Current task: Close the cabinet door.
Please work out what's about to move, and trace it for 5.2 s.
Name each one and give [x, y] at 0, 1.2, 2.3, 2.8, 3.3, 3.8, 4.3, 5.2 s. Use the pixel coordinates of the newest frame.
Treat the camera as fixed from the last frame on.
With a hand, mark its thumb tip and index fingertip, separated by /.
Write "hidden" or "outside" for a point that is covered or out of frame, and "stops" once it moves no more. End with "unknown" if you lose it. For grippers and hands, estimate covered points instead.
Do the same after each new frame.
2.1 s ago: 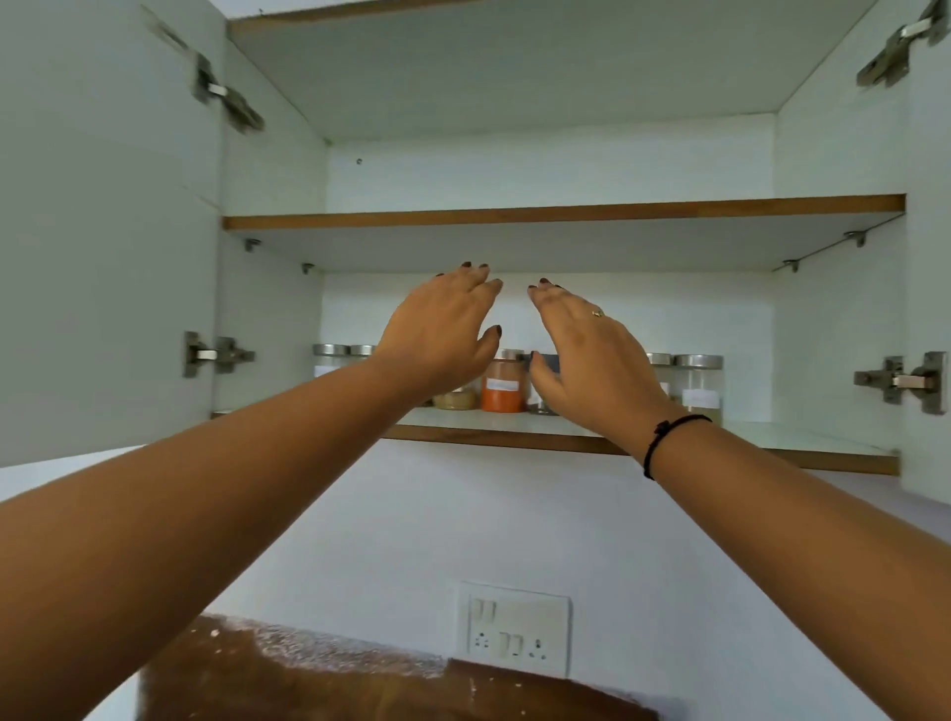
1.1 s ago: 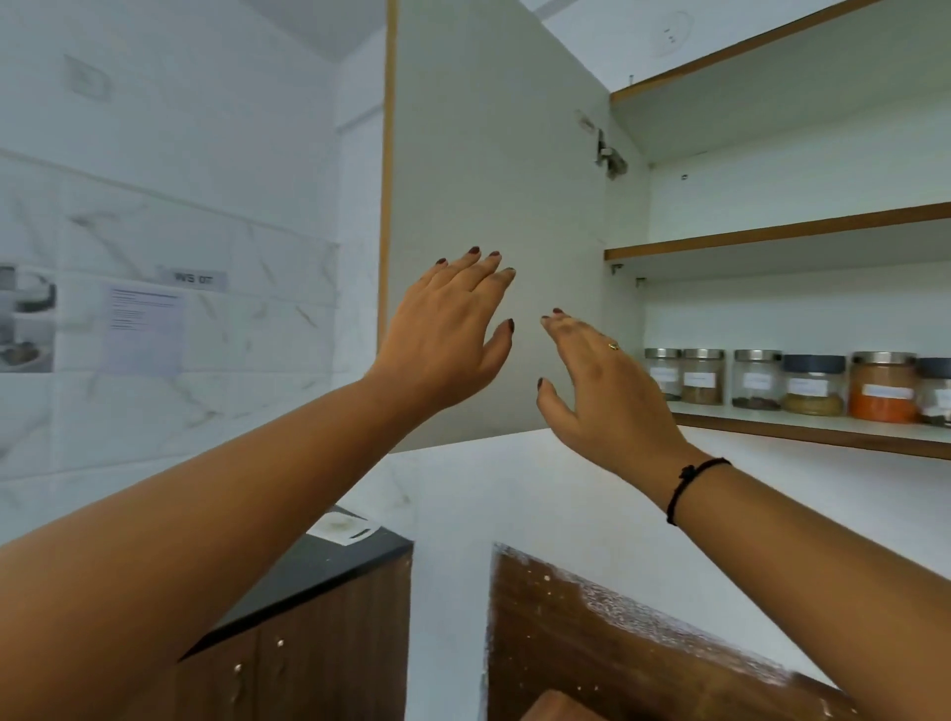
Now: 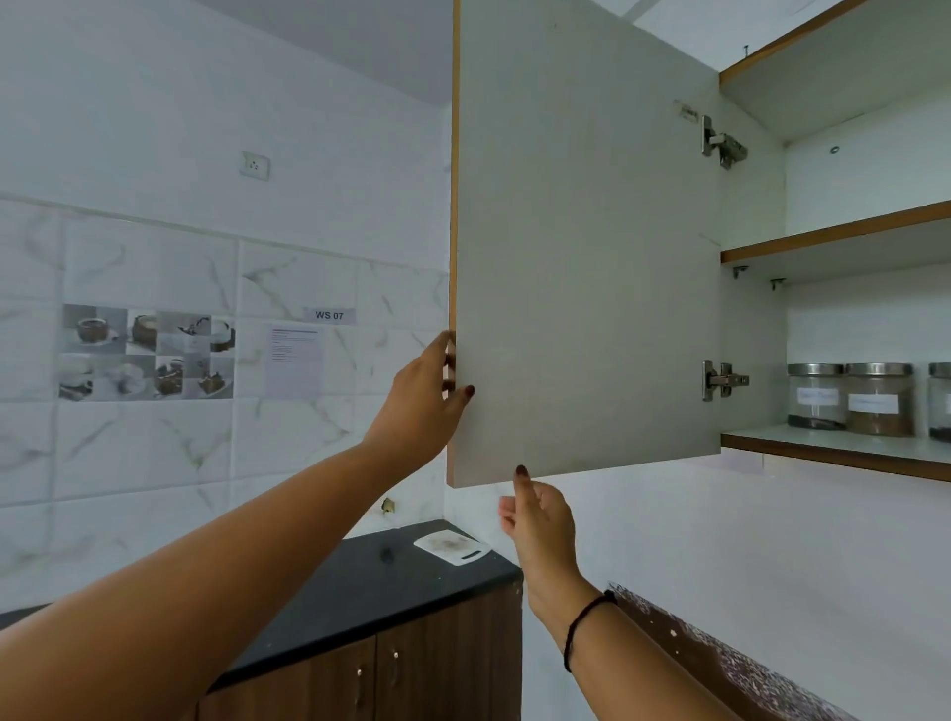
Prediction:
wood-grain cabinet door with white inside: [587, 253] [622, 262] [799, 238] [864, 231] [906, 244] [925, 256] [937, 268] outside
left hand: [468, 384]/[459, 335] [537, 401]/[524, 347] [922, 470]/[856, 332] outside outside outside outside outside
right hand: [520, 472]/[506, 492] [583, 492]/[556, 489] [797, 552]/[788, 557] outside outside outside outside outside

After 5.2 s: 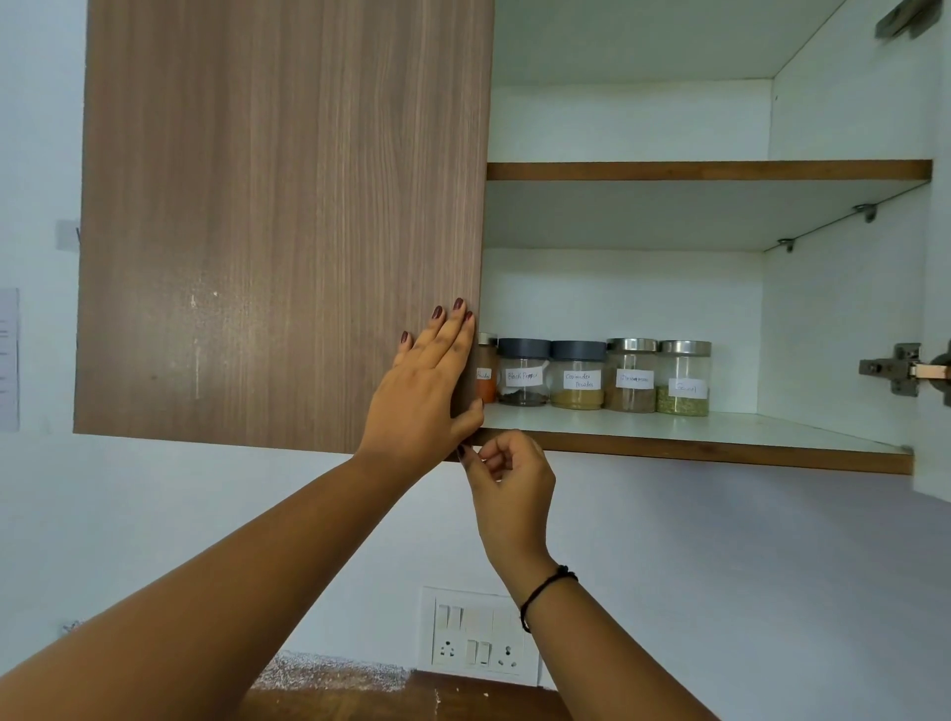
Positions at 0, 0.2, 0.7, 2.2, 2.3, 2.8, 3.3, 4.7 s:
wood-grain cabinet door with white inside: [282, 220] [285, 228] [282, 221] [220, 203] stops
left hand: [489, 390]/[467, 310] [490, 391]/[465, 310] [503, 392]/[481, 320] [859, 636]/[757, 466] outside/[906, 506] unknown
right hand: [466, 446]/[479, 456] [463, 446]/[478, 458] [471, 445]/[486, 448] outside outside unknown

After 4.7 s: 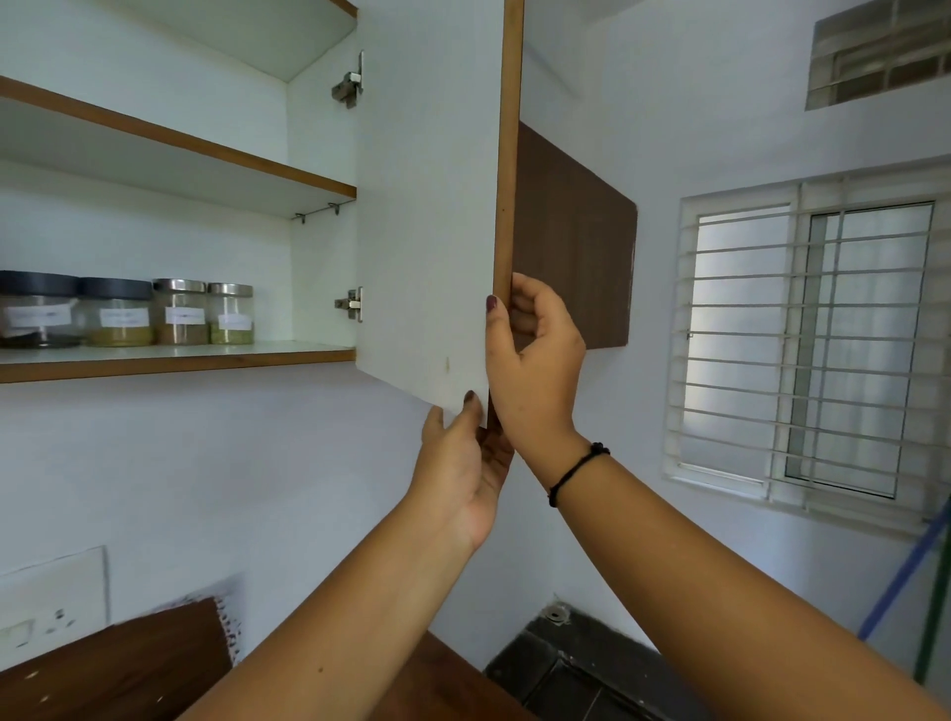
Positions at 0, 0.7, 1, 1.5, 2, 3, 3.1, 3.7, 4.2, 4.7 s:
wood-grain cabinet door with white inside: [434, 208] [355, 170] [314, 169] [288, 173] [250, 178] [232, 189] [232, 193] [230, 205] [228, 217] [218, 226]
left hand: [480, 401]/[461, 390] [339, 418]/[346, 413] [279, 422]/[315, 418] [221, 425]/[275, 424] [120, 415]/[186, 403] [18, 426]/[69, 414] [14, 430]/[65, 420] outside/[48, 408] outside/[29, 410] outside/[19, 425]
right hand: [497, 299]/[507, 278] [333, 298]/[368, 248] [271, 298]/[310, 241] [216, 304]/[252, 236] [115, 338]/[146, 258] [14, 384]/[37, 299] [11, 384]/[33, 300] [7, 389]/[20, 325] outside/[11, 333] [9, 386]/[8, 332]

